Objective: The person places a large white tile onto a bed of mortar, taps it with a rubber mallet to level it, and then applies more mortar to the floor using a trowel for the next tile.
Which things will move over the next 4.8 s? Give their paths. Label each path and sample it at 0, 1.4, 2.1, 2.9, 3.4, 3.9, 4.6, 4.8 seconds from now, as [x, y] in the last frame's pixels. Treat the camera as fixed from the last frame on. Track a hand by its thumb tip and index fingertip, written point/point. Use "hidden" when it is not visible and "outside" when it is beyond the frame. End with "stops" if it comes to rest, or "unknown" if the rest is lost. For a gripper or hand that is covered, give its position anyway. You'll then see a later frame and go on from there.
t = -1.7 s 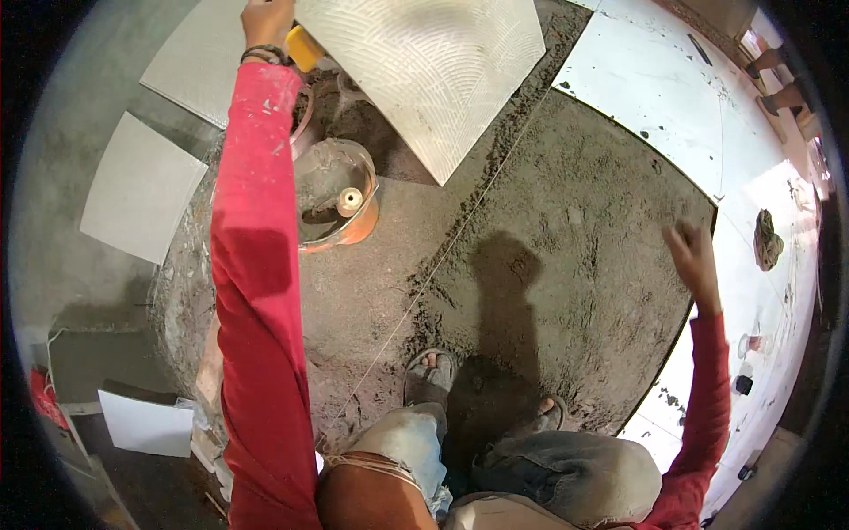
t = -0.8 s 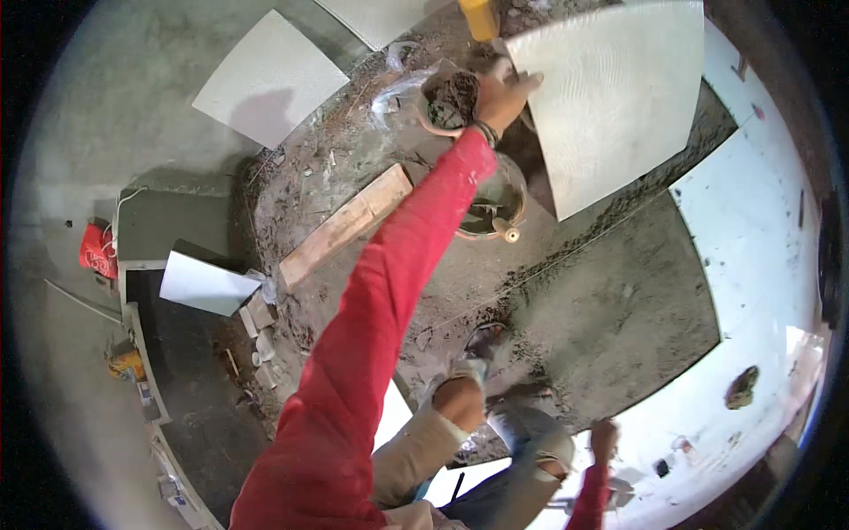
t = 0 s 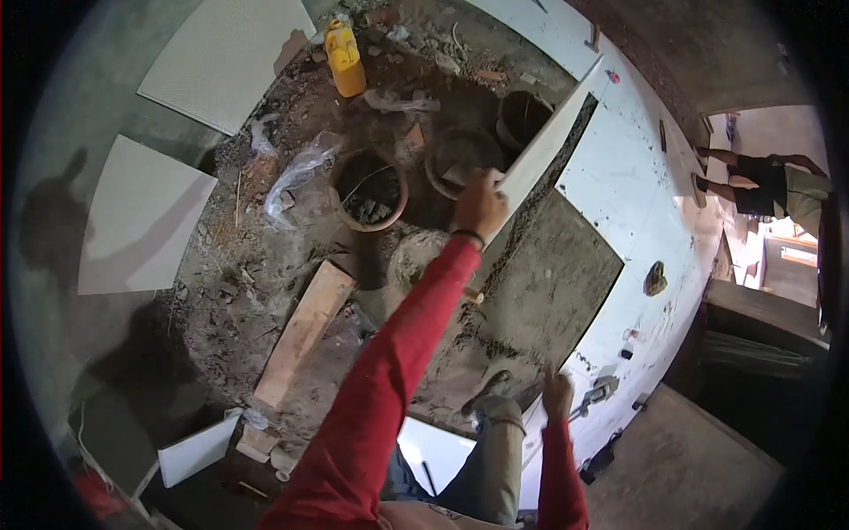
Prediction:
large white tile: [544, 143] [599, 154] [577, 136] [541, 129] [568, 179] [591, 168] [571, 140] [566, 144]
left hand: [501, 191]/[500, 179] [538, 263]/[552, 225] [530, 254]/[520, 201] [250, 194]/[246, 191] [249, 200]/[247, 200] [282, 242]/[275, 233] [248, 166]/[245, 167] [244, 167]/[240, 171]
right hand: [548, 371]/[552, 377] [579, 178]/[582, 178] [568, 170]/[608, 174] [516, 164]/[525, 169] [558, 243]/[561, 254] [584, 214]/[593, 229] [569, 189]/[596, 199] [559, 194]/[592, 200]

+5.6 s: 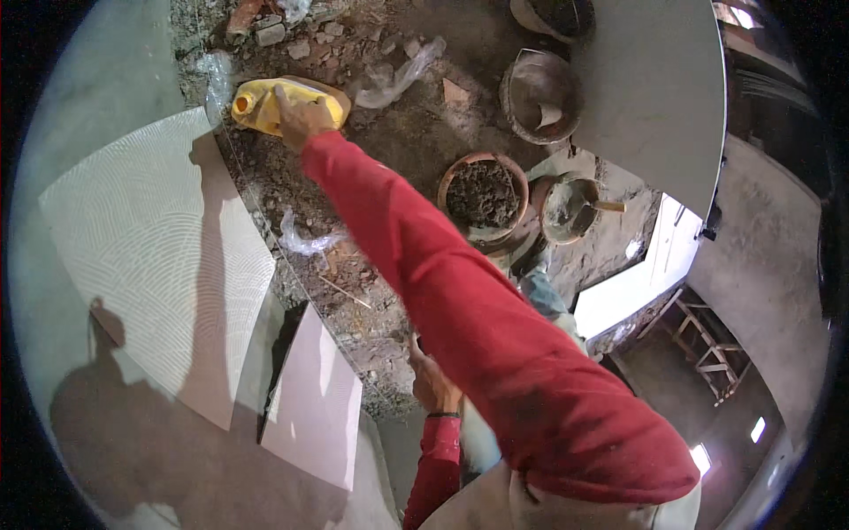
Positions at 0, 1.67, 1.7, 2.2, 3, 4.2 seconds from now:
yellow plastic jug: [289, 107] [480, 298] [479, 298] [480, 295] [522, 252] [444, 184]
orange mortar bucket: [483, 196] [483, 196] [483, 196] [483, 196] [479, 198] [574, 340]
wooden-handled trowel: [594, 205] [594, 205] [594, 205] [594, 205] [594, 205] [576, 217]
left hand: [456, 351]/[418, 336] [457, 361]/[420, 348] [458, 361]/[421, 347] [436, 280]/[416, 272] [475, 214]/[474, 221] [562, 425]/[555, 437]
right hand: [284, 121]/[288, 84] [495, 258]/[501, 254] [494, 259]/[500, 255] [496, 264]/[506, 259] [540, 270]/[563, 251] [576, 223]/[577, 230]

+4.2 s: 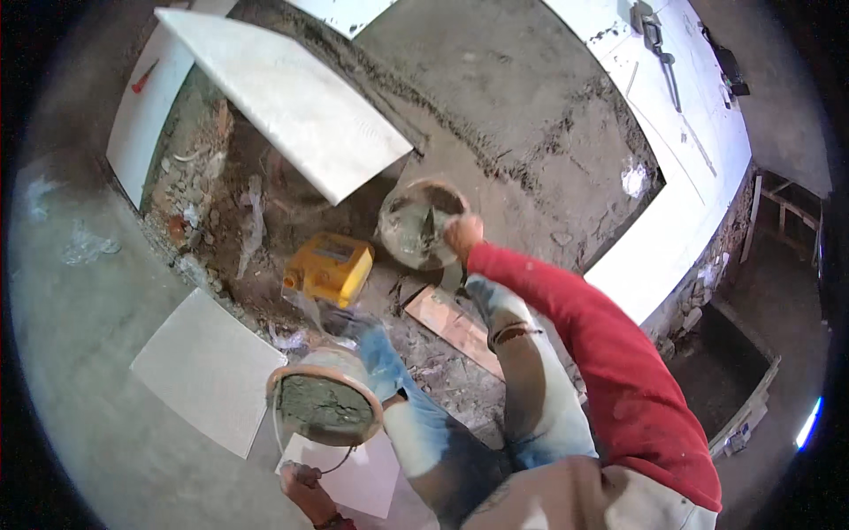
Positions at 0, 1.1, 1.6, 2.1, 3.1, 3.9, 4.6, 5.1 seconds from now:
orange mortar bucket: [325, 400] [506, 291] [503, 252] [491, 244] [506, 246] [497, 247] stops
wooden-handled trowel: [435, 231] [568, 195] [573, 173] [517, 238] [545, 254] [544, 199] [524, 132] [518, 145]
left hand: [286, 465]/[302, 476] [496, 324]/[507, 330] [508, 282]/[515, 276] [487, 304]/[484, 301] [528, 290]/[515, 280] [522, 295]/[508, 290] stops
right hand: [452, 232]/[459, 237] [608, 217]/[604, 219] [612, 166]/[605, 159] [546, 228]/[535, 225] [551, 231]/[545, 233] [566, 170]/[565, 172] [554, 111]/[545, 103] [544, 125]/[532, 125]

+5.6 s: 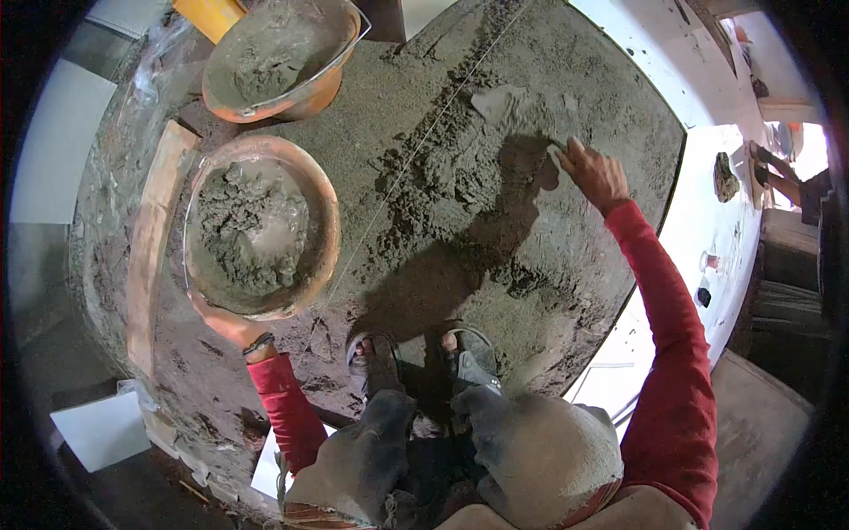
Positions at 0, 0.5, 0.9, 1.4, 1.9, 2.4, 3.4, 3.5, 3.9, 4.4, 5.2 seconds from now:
orange mortar bucket: [261, 227] [264, 225] [263, 223] [261, 224] [259, 225] [279, 222] [250, 225] [245, 225] hidden hidden hidden
wooden-handled trowel: [511, 114] [454, 190] [529, 75] [489, 204] [488, 218] [318, 157] [513, 253] [557, 254] [559, 253] [569, 263] [535, 236]
left hand: [196, 289]/[197, 267] [193, 290]/[199, 264] [193, 290]/[199, 261] [192, 291]/[195, 262] [183, 281]/[196, 254] [188, 275]/[205, 240] [181, 282]/[191, 257] [180, 283]/[190, 260] unknown
right hand: [562, 161]/[568, 142] [506, 243]/[504, 219] [563, 120]/[562, 107] [553, 231]/[559, 216] [539, 258]/[544, 243] [392, 206]/[382, 182] [543, 317]/[541, 306] [569, 320]/[573, 306] [561, 311]/[570, 309] [558, 310]/[552, 312] [529, 290]/[530, 290]

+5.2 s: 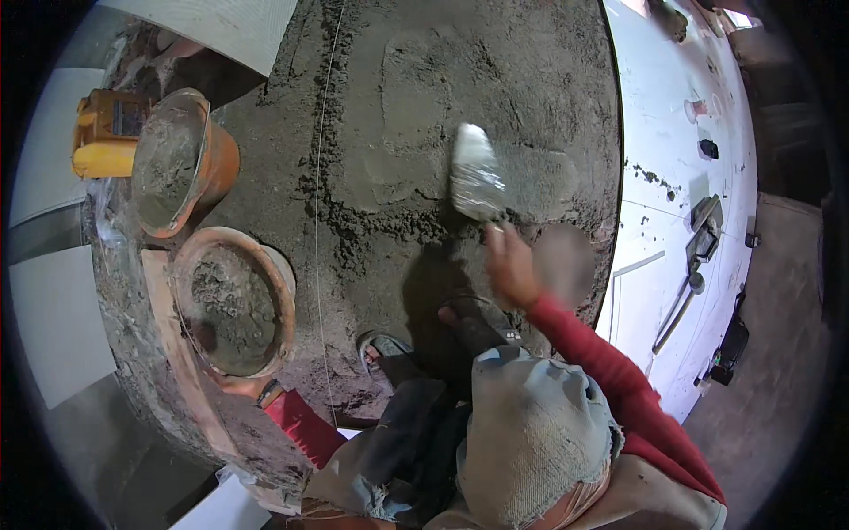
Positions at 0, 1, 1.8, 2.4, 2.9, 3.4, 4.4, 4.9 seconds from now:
orange mortar bucket: hidden [244, 286] [254, 285] [257, 296] [262, 309] [264, 315] [259, 306] [256, 285]
wooden-handled trowel: [476, 176] [252, 260] [299, 203] [436, 20] outside [412, 12] outside [393, 161]
right hand: [495, 233]/[500, 231] [309, 264]/[300, 250] [382, 208]/[380, 219] [474, 43]/[488, 32] outside [479, 23]/[473, 12] outside [442, 196]/[443, 178]

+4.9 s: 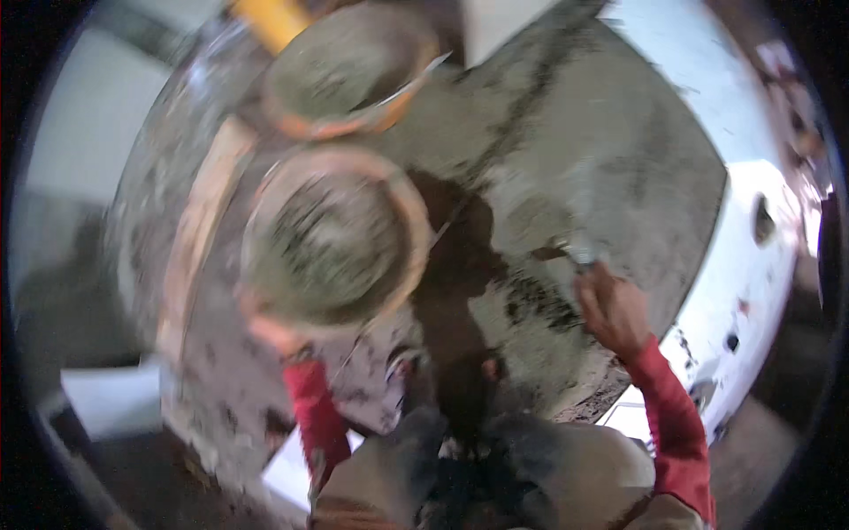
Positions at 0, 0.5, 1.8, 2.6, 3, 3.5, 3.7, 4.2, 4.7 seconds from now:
orange mortar bucket: [336, 238] [342, 236] [296, 235] [286, 237] [278, 235] [280, 239] [280, 239] [308, 236] [356, 237]
wooden-handled trowel: [554, 231] [377, 225] [697, 282] [645, 276] [694, 246] [690, 246] [696, 216] [603, 295] [399, 249]
left hand: [246, 293]/[253, 272] [254, 284]/[274, 258] [227, 289]/[224, 271] [222, 289]/[221, 274] [218, 283]/[212, 268] [219, 285]/[213, 273] [221, 284]/[215, 273] [235, 290]/[232, 269] [259, 291]/[279, 265]
right hand: [577, 284]/[582, 270] [439, 268]/[435, 243] [674, 332]/[680, 338] [663, 311]/[661, 294] [693, 279]/[683, 286] [694, 285]/[694, 288] [698, 243]/[696, 272] [618, 343]/[618, 346] [458, 265]/[456, 250]

